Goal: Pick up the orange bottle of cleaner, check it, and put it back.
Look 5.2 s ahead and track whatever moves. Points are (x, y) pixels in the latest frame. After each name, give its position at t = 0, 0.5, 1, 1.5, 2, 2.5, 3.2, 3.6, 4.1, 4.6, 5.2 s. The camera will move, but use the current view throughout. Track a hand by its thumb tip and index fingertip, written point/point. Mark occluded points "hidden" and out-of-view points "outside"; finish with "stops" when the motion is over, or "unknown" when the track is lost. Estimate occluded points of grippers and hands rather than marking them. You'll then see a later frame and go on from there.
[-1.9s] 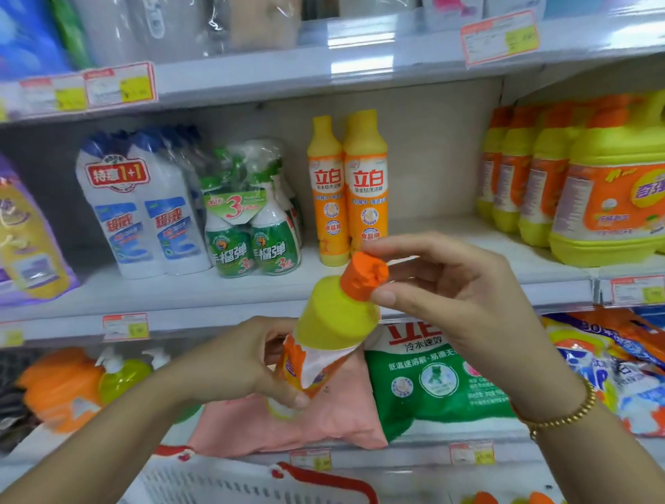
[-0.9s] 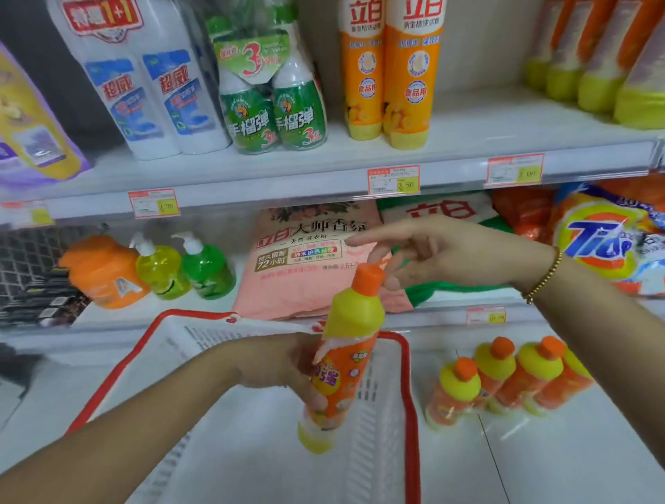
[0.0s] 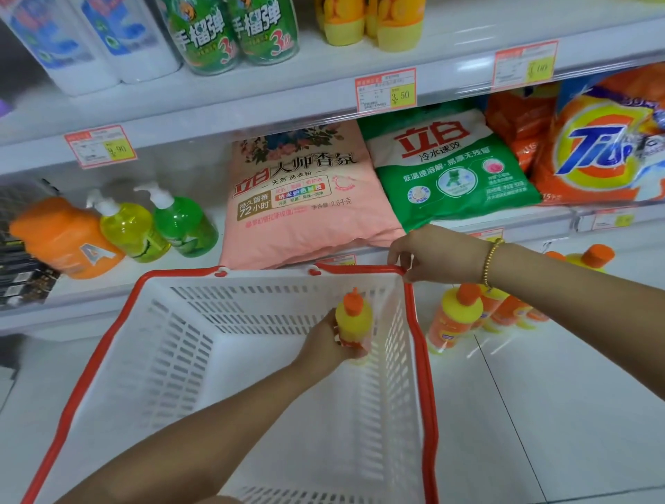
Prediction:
orange cleaner bottle with orange cap: (453, 318) (453, 318) (453, 318) (456, 316) (485, 254) outside outside outside outside outside outside
orange cleaner bottle with orange cap: (486, 304) (486, 304) (486, 304) (489, 298) (536, 219) outside outside outside outside outside outside
left hand: (371, 356)/(356, 313) (368, 307)/(364, 291) (483, 301)/(473, 258) (471, 312)/(465, 285) (509, 252)/(501, 214) outside outside outside outside outside (517, 203)/(514, 215)
right hand: (401, 275)/(389, 261) (401, 282)/(387, 263) (511, 233)/(510, 227) (495, 303)/(496, 268) (537, 211)/(555, 186) outside outside outside outside outside outside

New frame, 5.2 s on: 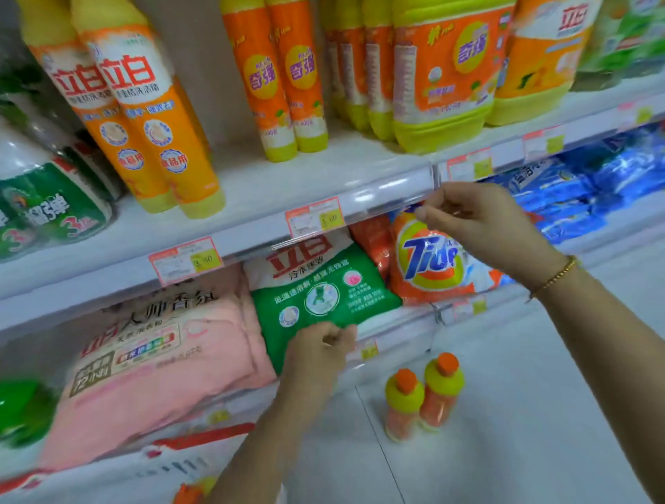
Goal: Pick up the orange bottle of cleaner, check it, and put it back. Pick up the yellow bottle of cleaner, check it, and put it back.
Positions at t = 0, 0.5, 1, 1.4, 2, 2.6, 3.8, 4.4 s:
orange cleaner bottle with orange cap: (403, 405) (401, 404) (406, 398) (339, 168) (268, 71) (266, 85) (265, 79) (265, 79)
orange cleaner bottle with orange cap: (441, 392) (439, 392) (445, 387) (434, 147) (327, 61) (314, 73) (308, 69) (308, 69)
yellow cleaner bottle with yellow cap: (151, 109) (151, 109) (151, 109) (151, 109) (151, 109) (151, 109) (151, 109) (160, 141)
left hand: (356, 332)/(351, 349) (428, 441)/(399, 418) (427, 434)/(404, 406) (380, 258)/(352, 205) (287, 120)/(277, 83) (286, 154)/(272, 130) (224, 108)/(200, 77) (176, 177)/(117, 129)
right hand: (417, 212)/(428, 224) (452, 430)/(447, 385) (435, 431)/(444, 397) (389, 251)/(420, 205) (314, 135)/(339, 101) (312, 153)/(326, 128) (317, 133)/(340, 123) (179, 213)/(191, 147)

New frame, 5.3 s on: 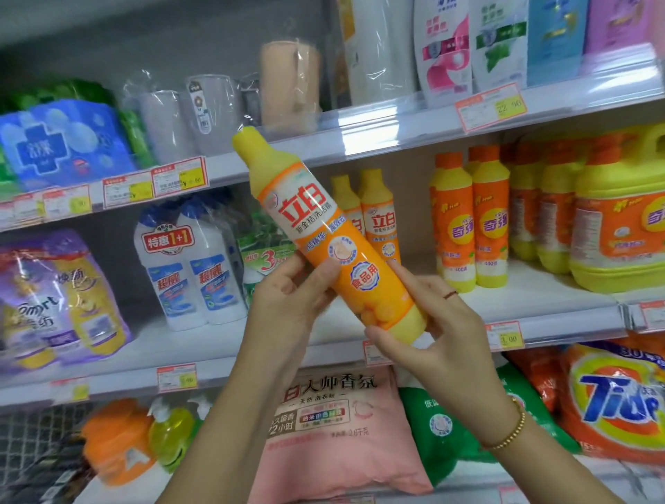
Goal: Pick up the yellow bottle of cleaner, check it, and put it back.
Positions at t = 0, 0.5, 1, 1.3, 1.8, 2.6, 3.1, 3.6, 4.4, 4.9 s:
yellow cleaner bottle with yellow cap: (330, 239) (309, 252) (353, 269) (376, 290) (467, 339) outside outside stops
yellow cleaner bottle with yellow cap: (346, 206) (346, 206) (346, 206) (346, 206) (346, 206) (346, 206) (346, 206) (351, 238) (359, 259) (342, 261)
left hand: (349, 259)/(339, 245) (314, 256)/(317, 246) (322, 254)/(325, 231) (325, 250)/(340, 256) (488, 330)/(442, 294) outside (513, 381)/(514, 376) (369, 251)/(346, 237) (387, 302)/(358, 263) (346, 258)/(340, 243)
right hand: (366, 335)/(386, 258) (359, 330)/(369, 262) (426, 320)/(377, 314) (442, 285)/(355, 336) (549, 331)/(517, 346) outside (518, 367)/(521, 368) (434, 296)/(446, 318) (390, 334)/(404, 276) (396, 331)/(417, 271)

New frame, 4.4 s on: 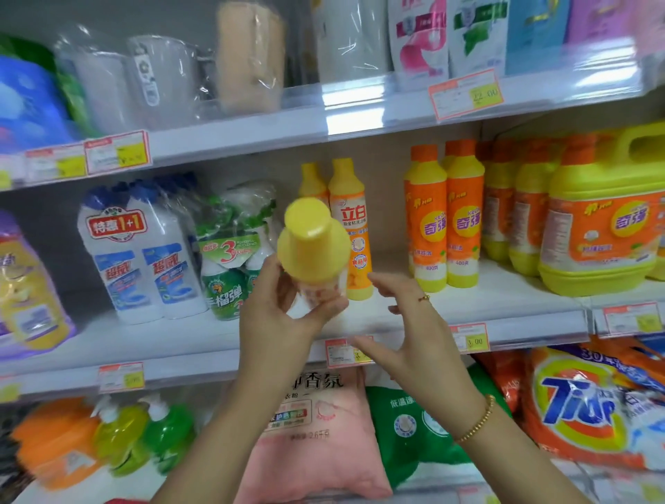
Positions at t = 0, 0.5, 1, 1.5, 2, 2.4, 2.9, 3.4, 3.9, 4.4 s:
yellow cleaner bottle with yellow cap: (314, 255) (292, 256) (289, 240) (315, 284) (330, 334) (487, 436) outside outside outside outside
left hand: (346, 302)/(315, 258) (296, 253)/(296, 236) (311, 269)/(302, 240) (279, 252)/(293, 241) (267, 255)/(306, 259) (508, 438)/(489, 380) outside outside (385, 279)/(367, 262) (374, 255)/(350, 234)
right hand: (349, 336)/(366, 274) (352, 335)/(378, 270) (374, 304)/(347, 287) (341, 375)/(329, 342) (385, 338)/(312, 434) (533, 407)/(510, 410) outside outside (430, 297)/(436, 299) (428, 300)/(423, 301)

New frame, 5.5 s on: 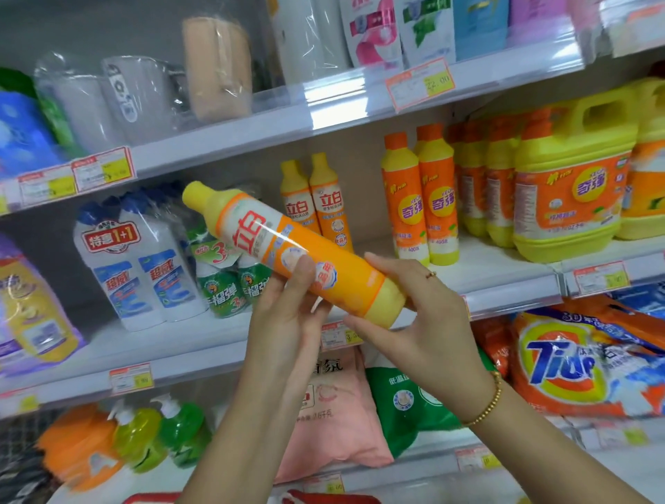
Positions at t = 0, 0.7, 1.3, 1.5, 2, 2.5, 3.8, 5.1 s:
yellow cleaner bottle with yellow cap: (296, 255) (304, 276) (311, 290) (314, 295) (443, 360) outside hidden hidden
yellow cleaner bottle with yellow cap: (298, 200) (298, 200) (298, 200) (298, 200) (298, 200) (298, 200) (302, 218) (246, 252)
left hand: (309, 259)/(312, 241) (297, 261)/(300, 250) (233, 243)/(265, 242) (253, 250)/(281, 255) (434, 333)/(416, 300) outside (324, 237)/(312, 229) (292, 275)/(275, 250)
right hand: (346, 317)/(364, 254) (359, 331)/(357, 263) (366, 287)/(309, 354) (365, 282)/(307, 370) (493, 378)/(492, 397) outside/(561, 498) (411, 272)/(417, 290) (306, 336)/(317, 268)

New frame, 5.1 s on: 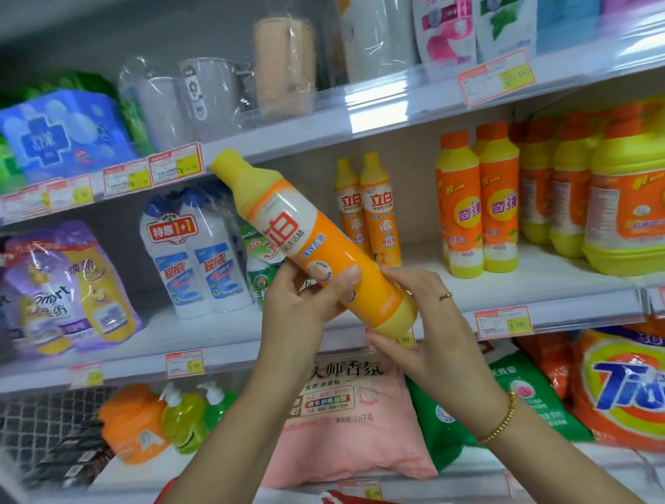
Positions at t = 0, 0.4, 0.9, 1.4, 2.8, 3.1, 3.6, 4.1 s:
yellow cleaner bottle with yellow cap: (315, 247) (341, 238) (340, 264) (364, 345) outside outside outside hidden
left hand: (359, 273)/(335, 248) (341, 256)/(343, 230) (373, 280)/(349, 257) (320, 266)/(344, 268) outside outside (457, 306)/(456, 310) (402, 228)/(377, 219)
right hand: (364, 336)/(380, 267) (391, 323)/(390, 268) (367, 348)/(384, 311) (372, 334)/(342, 364) outside outside (514, 263)/(528, 275) (479, 274)/(486, 292)

